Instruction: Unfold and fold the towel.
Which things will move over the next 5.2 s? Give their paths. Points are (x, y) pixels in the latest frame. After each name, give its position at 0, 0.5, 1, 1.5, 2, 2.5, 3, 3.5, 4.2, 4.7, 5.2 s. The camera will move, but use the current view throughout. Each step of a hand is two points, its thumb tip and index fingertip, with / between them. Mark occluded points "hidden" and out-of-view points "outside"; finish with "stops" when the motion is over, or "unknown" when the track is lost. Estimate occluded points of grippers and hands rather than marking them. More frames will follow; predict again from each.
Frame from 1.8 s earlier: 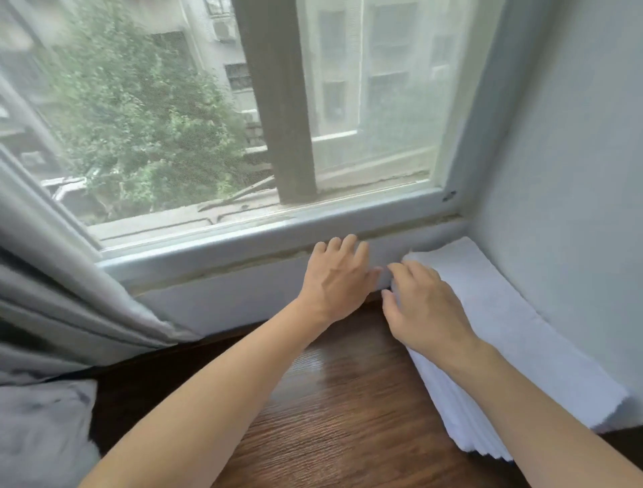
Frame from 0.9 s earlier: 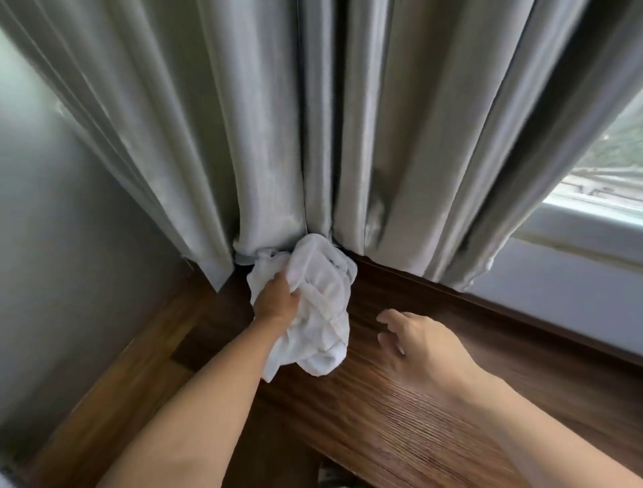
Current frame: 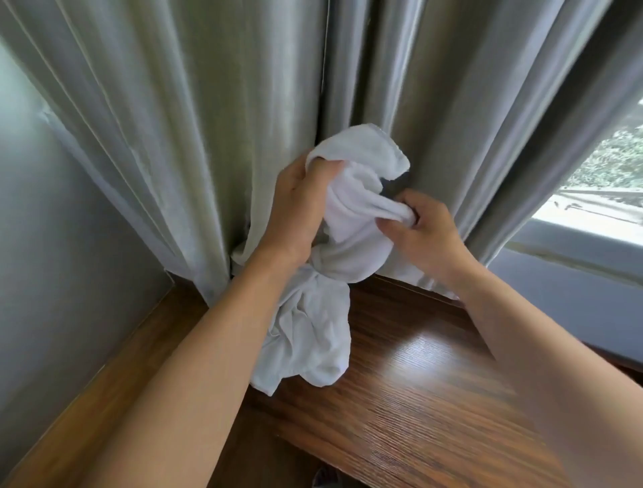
white towel: (357, 201) (528, 136) (576, 285) (630, 288) (622, 265) (591, 242) (635, 230) (529, 429) (472, 451) (436, 437) (436, 439)
left hand: (341, 157)/(356, 154) (553, 6)/(572, 3) outside outside outside outside outside (473, 411)/(464, 419) (458, 367)/(448, 375) (427, 323)/(420, 328) (434, 323)/(427, 330)
right hand: (382, 218)/(391, 224) outside outside outside outside outside outside outside outside/(638, 477) (559, 386)/(552, 391) (553, 384)/(546, 380)

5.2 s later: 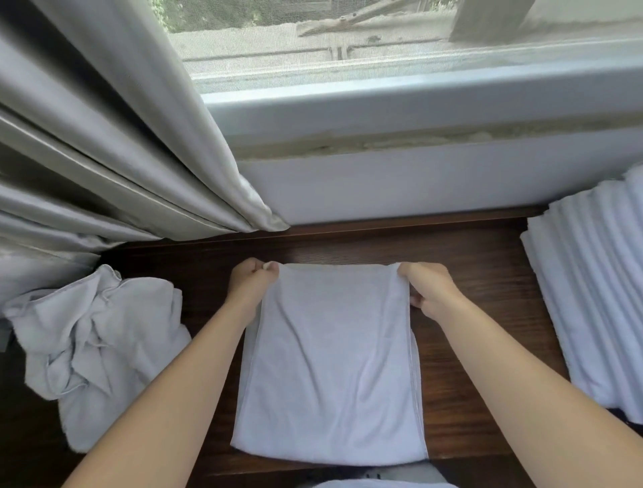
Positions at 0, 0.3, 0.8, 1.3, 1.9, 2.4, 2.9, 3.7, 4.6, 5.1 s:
white towel: (332, 360) (332, 361) (331, 361) (331, 360) (337, 382) (354, 350) (348, 299) (334, 402) (335, 340) (335, 339)
left hand: (273, 265)/(268, 278) (275, 275)/(267, 283) (264, 273)/(263, 278) (262, 266)/(260, 268) (225, 298)/(228, 293) (157, 271)/(157, 282) (164, 285)/(165, 290) (227, 450)/(228, 448) (253, 293)/(246, 287) (324, 342)/(315, 305)
right hand: (403, 276)/(398, 273) (401, 274)/(401, 270) (397, 264)/(400, 269) (402, 266)/(405, 265) (458, 302)/(462, 300) (578, 255)/(568, 249) (543, 239)/(541, 242) (441, 446)/(438, 447) (412, 299)/(411, 296) (331, 345)/(331, 307)

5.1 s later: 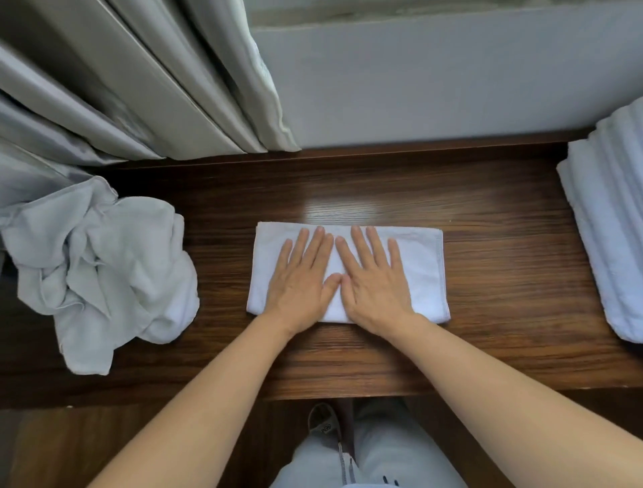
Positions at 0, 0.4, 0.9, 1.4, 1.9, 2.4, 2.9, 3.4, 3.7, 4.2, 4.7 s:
white towel: (347, 272) (347, 272) (348, 273) (351, 276) outside outside outside outside outside outside outside
left hand: (336, 273)/(327, 235) (300, 262)/(287, 224) (272, 241)/(272, 228) (248, 247)/(241, 233) (464, 39)/(461, 3) outside outside outside outside outside outside
right hand: (343, 276)/(344, 239) (394, 268)/(402, 230) (426, 249)/(424, 238) (478, 248)/(465, 250) outside unknown

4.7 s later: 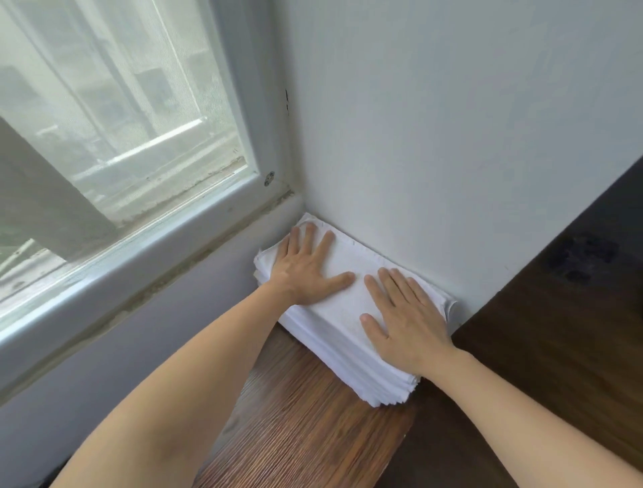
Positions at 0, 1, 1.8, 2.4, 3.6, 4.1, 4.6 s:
left hand: (354, 272)/(328, 229) outside outside unknown
right hand: (366, 315)/(371, 273) outside outside unknown

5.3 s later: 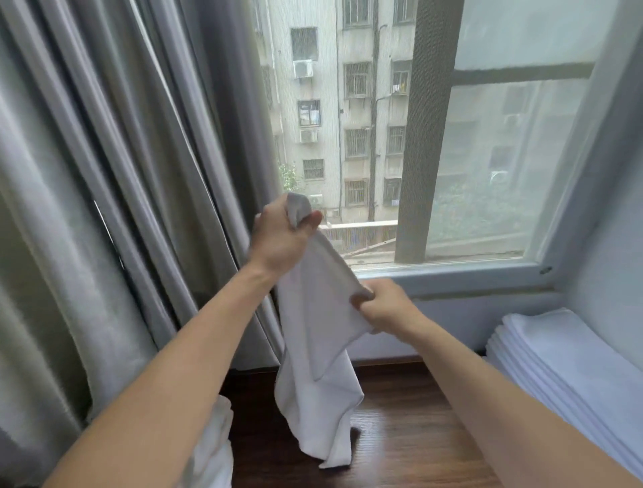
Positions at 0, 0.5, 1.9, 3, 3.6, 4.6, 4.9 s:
white towel: (316, 327) (323, 296) outside (337, 471) (342, 465) (340, 457) (340, 382)
left hand: (318, 211)/(305, 221) (252, 208)/(242, 202) outside (291, 398)/(287, 407) (288, 395)/(289, 405) (271, 396)/(268, 390) (266, 345)/(264, 340)
right hand: (366, 307)/(365, 312) (407, 181)/(397, 176) outside (377, 406)/(375, 409) (385, 396)/(381, 391) (410, 381)/(408, 380) (417, 327)/(416, 329)

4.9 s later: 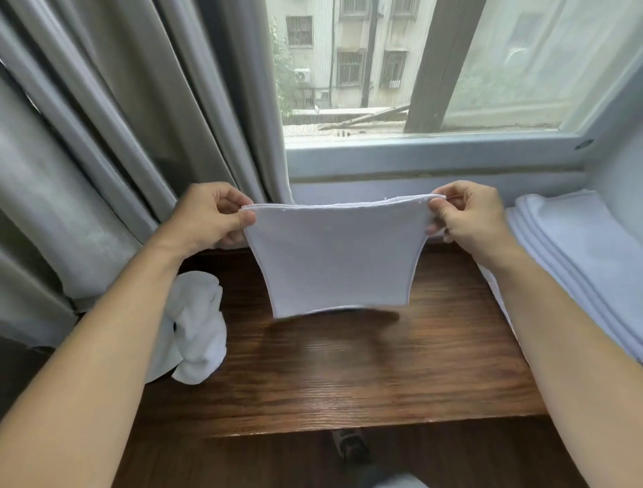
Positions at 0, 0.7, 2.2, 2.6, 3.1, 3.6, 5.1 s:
white towel: (340, 257) (332, 332) (333, 315) (333, 315) (333, 315) (332, 315) outside
left hand: (252, 217)/(248, 211) (263, 368)/(263, 367) (333, 319)/(328, 296) (315, 315)/(296, 289) (338, 315)/(327, 291) (274, 296)/(277, 288) (539, 158)/(544, 149)
right hand: (433, 200)/(432, 202) (410, 368)/(408, 371) (337, 324)/(336, 301) (364, 315)/(362, 291) (342, 315)/(343, 291) (376, 294)/(371, 285) outside

